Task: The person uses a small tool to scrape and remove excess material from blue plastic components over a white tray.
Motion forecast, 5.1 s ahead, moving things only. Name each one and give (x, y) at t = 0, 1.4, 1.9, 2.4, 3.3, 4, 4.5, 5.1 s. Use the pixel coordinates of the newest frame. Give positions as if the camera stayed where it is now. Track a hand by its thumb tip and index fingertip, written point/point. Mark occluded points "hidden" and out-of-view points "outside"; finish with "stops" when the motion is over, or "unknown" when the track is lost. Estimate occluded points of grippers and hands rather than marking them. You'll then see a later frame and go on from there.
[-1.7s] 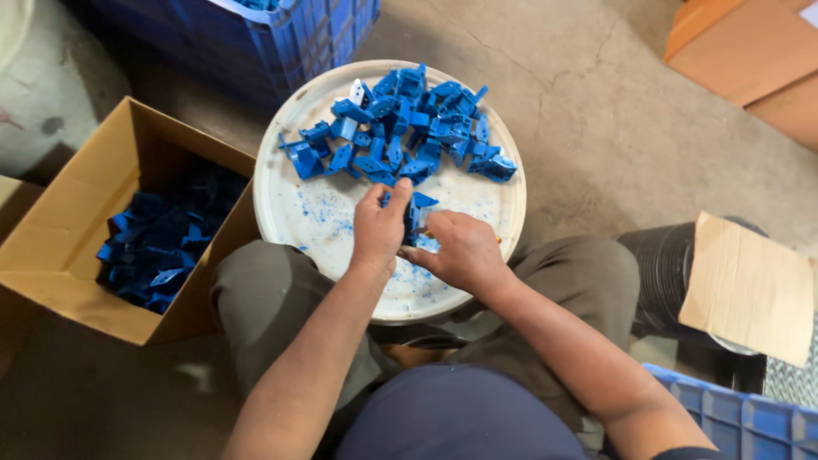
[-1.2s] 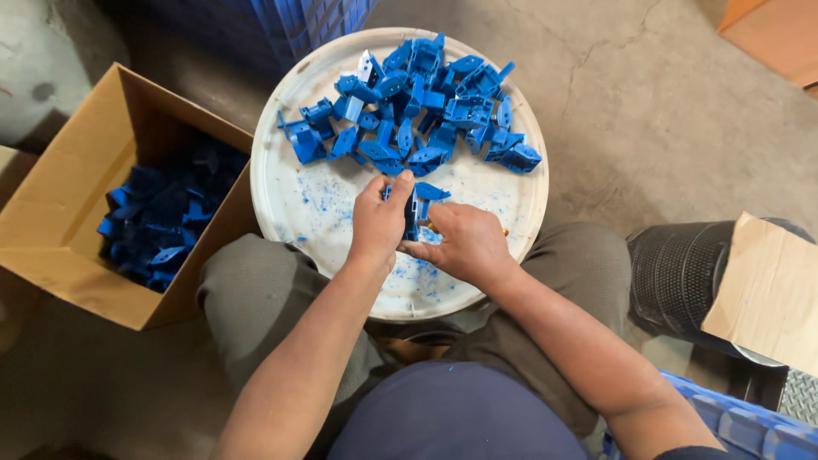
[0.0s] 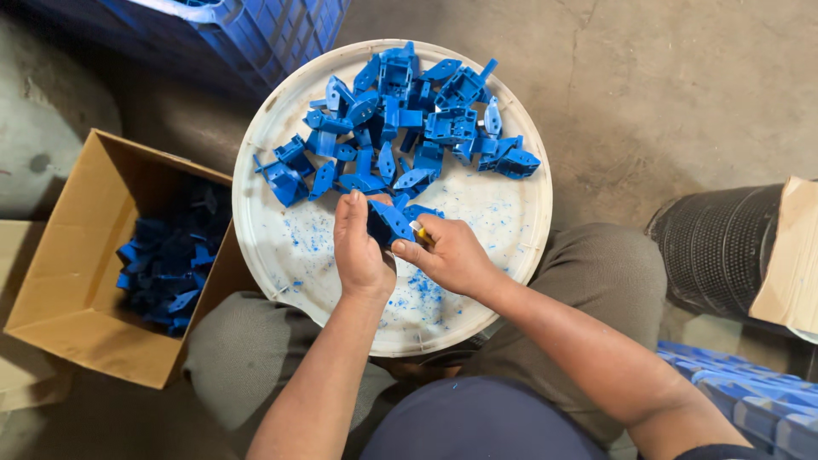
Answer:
left hand: (352, 194)/(371, 201) (377, 185)/(384, 207) (369, 188)/(379, 207) (385, 190)/(391, 210) (354, 182)/(369, 199) (363, 185)/(372, 198) (375, 189)/(379, 199) (382, 186)/(379, 197)
right hand: (394, 248)/(417, 244) (408, 236)/(421, 244) (418, 231)/(422, 246) (412, 230)/(423, 238) (407, 269)/(401, 230) (396, 254)/(411, 226) (393, 257)/(415, 233) (393, 262)/(421, 256)

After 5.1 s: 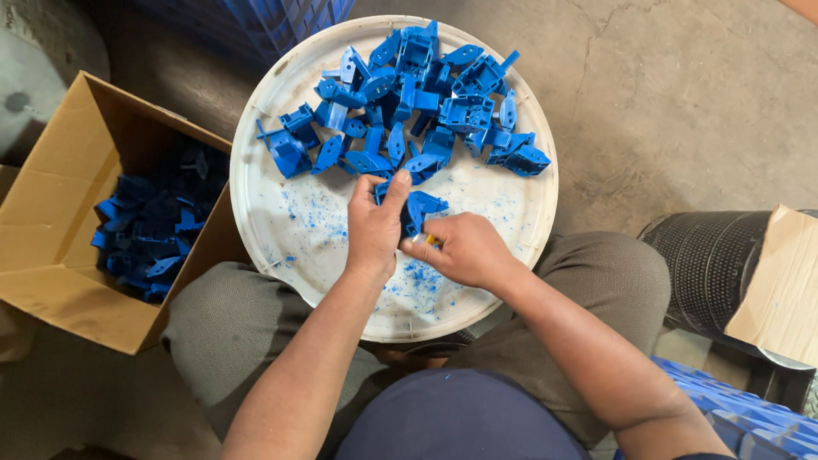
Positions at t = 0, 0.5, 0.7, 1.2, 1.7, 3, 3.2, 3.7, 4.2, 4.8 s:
yellow-handled scraping tool: (431, 239) (440, 221) (438, 221) (439, 227) (443, 226) (440, 232) (440, 234) (442, 235) (444, 220) (439, 228)
left hand: (401, 174)/(396, 185) (394, 175)/(396, 188) (394, 176)/(396, 188) (409, 179)/(403, 195) (411, 181)/(404, 196) (410, 199)/(403, 202) (410, 199)/(403, 202) (407, 194)/(401, 200) (403, 187)/(399, 191) (401, 182)/(398, 193)
right hand: (404, 252)/(431, 249) (410, 248)/(430, 227) (409, 252)/(428, 227) (422, 243)/(426, 239) (429, 233)/(431, 232) (425, 254)/(448, 237) (424, 254)/(450, 239) (421, 252)/(451, 239) (414, 247)/(438, 223) (410, 251)/(442, 232)

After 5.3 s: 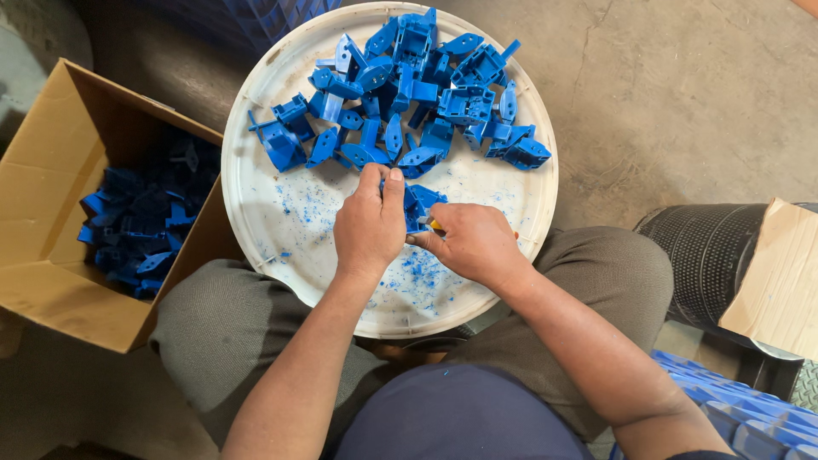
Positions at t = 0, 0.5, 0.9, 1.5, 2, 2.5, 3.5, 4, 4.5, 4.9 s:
yellow-handled scraping tool: (435, 225) (440, 215) (445, 210) (442, 211) (440, 218) (436, 234) (450, 211) stops
left hand: (396, 173)/(394, 184) (400, 172)/(386, 177) (412, 178)/(404, 181) (409, 181)/(398, 184) (409, 184)/(398, 185) (407, 181)/(395, 185) (401, 184)/(411, 194) (404, 187)/(417, 197) stops
right hand: (409, 242)/(442, 235) (413, 231)/(429, 229) (423, 220)/(431, 221) (412, 264)/(434, 213) (406, 263)/(444, 229) (404, 252)/(443, 242) (419, 235)/(443, 215) (420, 238)/(444, 222) stops

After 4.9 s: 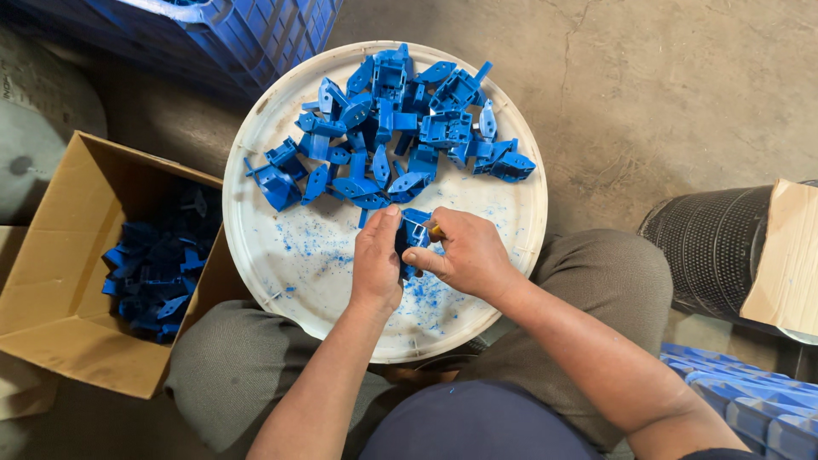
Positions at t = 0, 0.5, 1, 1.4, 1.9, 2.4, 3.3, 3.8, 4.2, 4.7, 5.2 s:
yellow-handled scraping tool: (436, 231) (432, 242) (428, 227) (430, 234) (428, 236) (430, 234) (428, 244) (428, 231) (423, 234) (423, 240) (420, 246)
left hand: (389, 210)/(403, 220) (387, 208)/(397, 232) (383, 206)/(391, 231) stops
right hand: (403, 258)/(434, 239) (406, 255)/(432, 254) (402, 256)/(427, 231) (399, 256)/(433, 238) (402, 257)/(427, 246) (402, 256)/(428, 247) (399, 252)/(435, 257) (397, 282)/(422, 233) (397, 287)/(420, 235) (394, 280)/(426, 243) (394, 273)/(423, 250)

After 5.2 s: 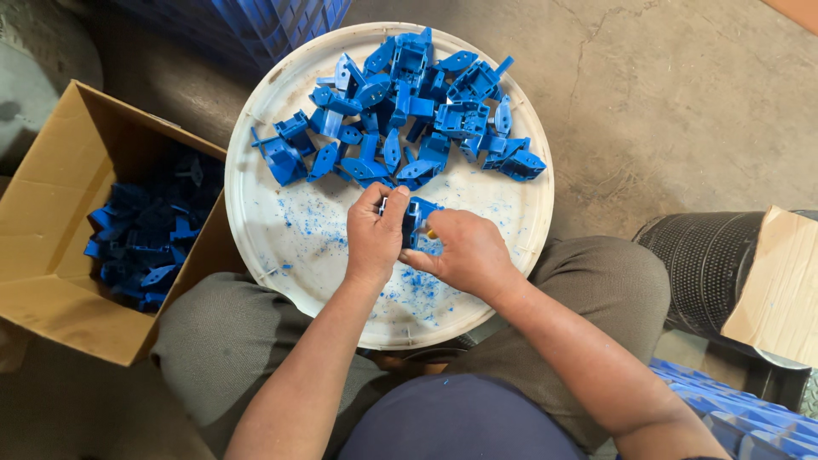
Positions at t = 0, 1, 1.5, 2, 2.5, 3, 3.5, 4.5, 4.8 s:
yellow-handled scraping tool: (431, 233) (430, 230) (429, 237) (430, 245) (437, 226) (438, 234) (450, 205) (437, 221) (438, 225)
left hand: (405, 190)/(404, 211) (405, 188)/(403, 210) (402, 189)/(400, 211) (388, 183)/(391, 206) (375, 194)/(382, 196) (375, 194)/(380, 188) (402, 189)/(407, 202) (401, 179)/(399, 199) (415, 201)/(409, 211)
right hand: (402, 257)/(433, 237) (401, 259)/(433, 233) (401, 260)/(433, 241) (403, 256)/(439, 252) (410, 242)/(431, 233) (409, 239)/(438, 243) (448, 201)/(446, 207) (434, 227)/(441, 224) (428, 228)/(446, 217)

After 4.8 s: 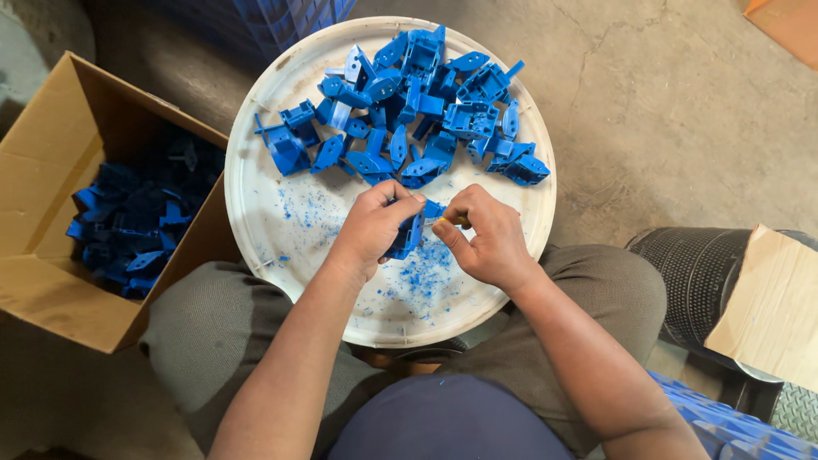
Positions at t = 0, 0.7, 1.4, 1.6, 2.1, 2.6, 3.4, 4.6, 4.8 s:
blue plastic component: (406, 233) (409, 226) (405, 207) (406, 209) (406, 212) (407, 212) (408, 215) (409, 221) (415, 221)
yellow-handled scraping tool: (444, 222) (454, 228) (443, 217) (440, 216) (437, 219) (437, 219) (440, 221) (436, 250) (452, 218)
left hand: (420, 197)/(413, 207) (424, 197)/(416, 205) (391, 169)/(388, 182) (390, 169)/(387, 185) (394, 171)/(393, 186) (395, 174)/(394, 188) (397, 173)/(391, 194) (410, 182)/(404, 197) (409, 178)/(411, 198)
right hand: (433, 225)/(452, 214) (431, 226)/(445, 220) (415, 243)/(429, 211) (409, 240)/(429, 213) (408, 242)/(429, 218) (409, 243)/(429, 220) (410, 248)/(434, 221) (407, 265)/(438, 249) (422, 243)/(437, 216)

